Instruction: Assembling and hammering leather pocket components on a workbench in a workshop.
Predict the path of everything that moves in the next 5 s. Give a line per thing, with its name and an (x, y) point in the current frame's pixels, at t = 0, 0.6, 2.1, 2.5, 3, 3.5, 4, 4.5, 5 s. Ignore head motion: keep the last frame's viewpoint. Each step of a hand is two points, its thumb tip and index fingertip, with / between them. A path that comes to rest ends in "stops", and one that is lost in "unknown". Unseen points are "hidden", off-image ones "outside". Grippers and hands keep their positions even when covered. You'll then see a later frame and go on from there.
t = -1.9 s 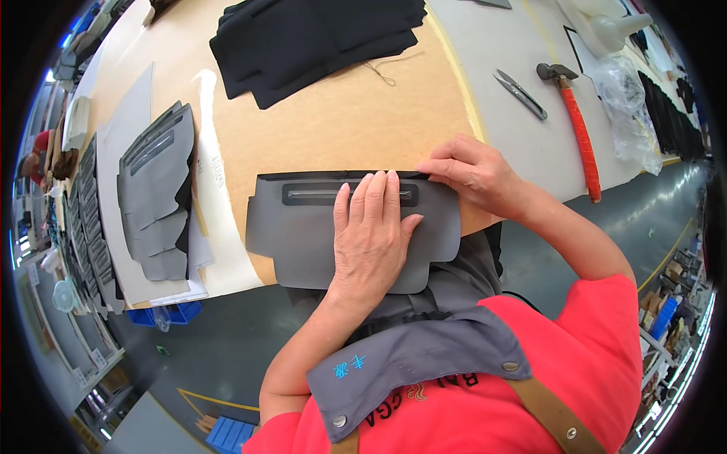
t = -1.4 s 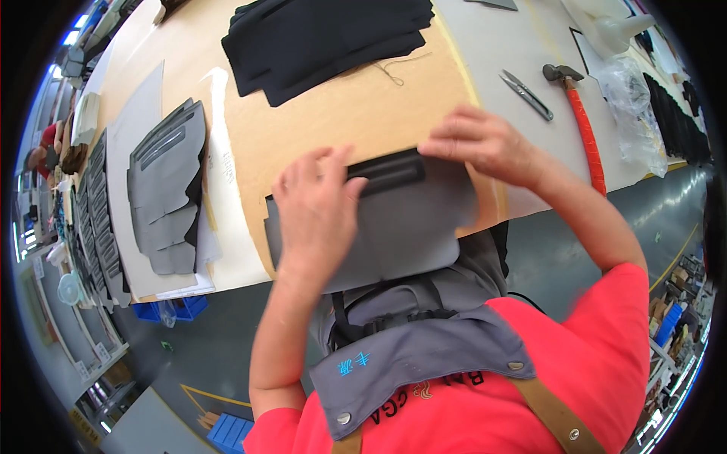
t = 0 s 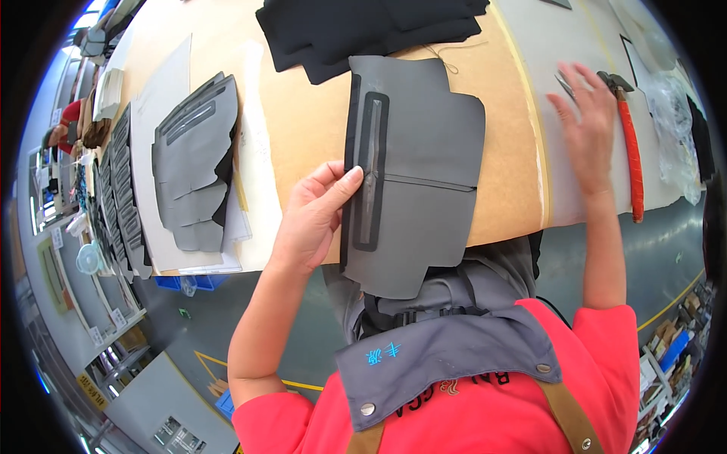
gray leather panel with pocket slit: (412, 179) (417, 185) (430, 188) (429, 188) (407, 195) (422, 213) (430, 207) (433, 213) (428, 281)
metal thread snips: (567, 86) (437, 169) (429, 148) (452, 170) (561, 124) (573, 113) stops
left hand: (354, 169)/(363, 169) (362, 177)/(370, 177) (379, 177)/(382, 171) (340, 171)/(357, 173) (366, 171)/(371, 167) (393, 186)/(393, 178) (349, 198)/(343, 168) (358, 215)/(356, 195) (273, 288)/(335, 187)
right hand: (552, 98)/(554, 73) (455, 171)/(444, 151) (430, 172)/(441, 155) (416, 169)/(442, 182) (535, 114)/(533, 111) (489, 157)/(476, 132) (496, 141)/(490, 126) (501, 158)/(491, 146) (578, 207)/(527, 202)

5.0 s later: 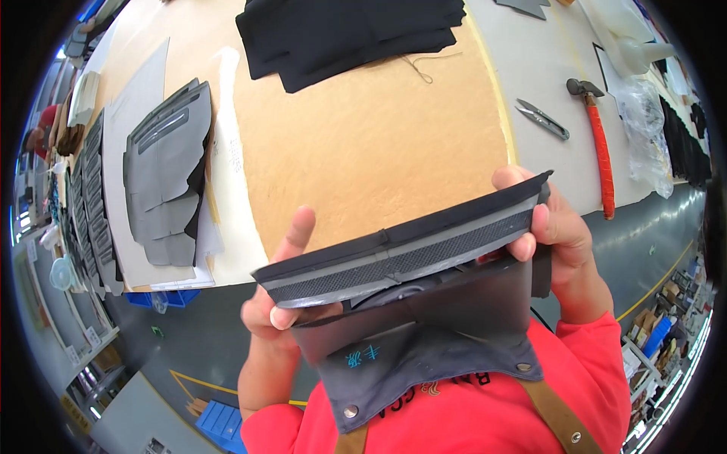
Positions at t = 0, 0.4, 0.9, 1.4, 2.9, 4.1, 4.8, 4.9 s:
gray leather panel with pocket slit: (411, 289) (392, 205) (386, 206) (387, 208) (385, 207) (391, 210) stops
left hand: (252, 305)/(308, 200) (283, 188)/(307, 176) (319, 190)/(305, 173) (319, 182)/(314, 183) (308, 181)/(294, 173) (314, 179)/(302, 173) (321, 171)/(310, 166) (320, 171)/(311, 166)
right hand: (555, 208)/(504, 207) (472, 152)/(459, 132) (438, 169)/(433, 151) (441, 177)/(436, 167) (469, 154)/(467, 152) (461, 162)/(471, 161) (368, 175)/(374, 166) (368, 178)/(373, 169)

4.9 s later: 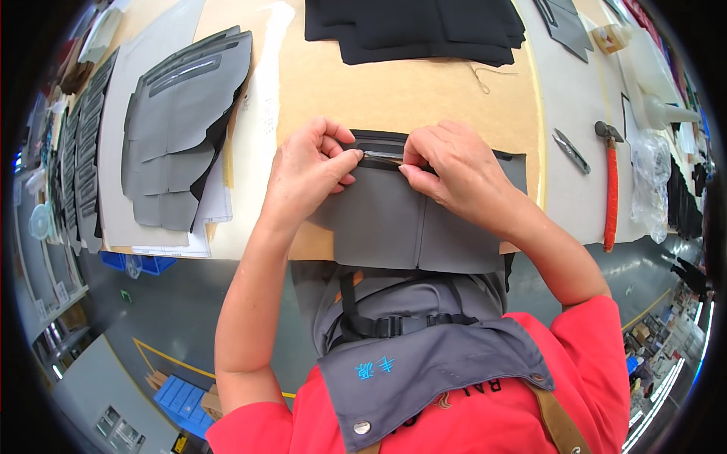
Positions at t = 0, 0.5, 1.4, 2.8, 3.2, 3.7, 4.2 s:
gray leather panel with pocket slit: (423, 208) (423, 213) (415, 217) (411, 226) stops
left hand: (358, 151)/(347, 143) (354, 154)/(348, 148) (341, 194)/(359, 169) (321, 208)/(357, 174) (324, 209)/(358, 171) (356, 213)/(372, 174) (361, 219)/(382, 179)
right hand: (408, 169)/(417, 160) (393, 170)/(398, 163) (407, 190)/(378, 171) (399, 197)/(378, 173) (415, 199)/(393, 176) (416, 197)/(389, 179) (421, 196)/(404, 186)

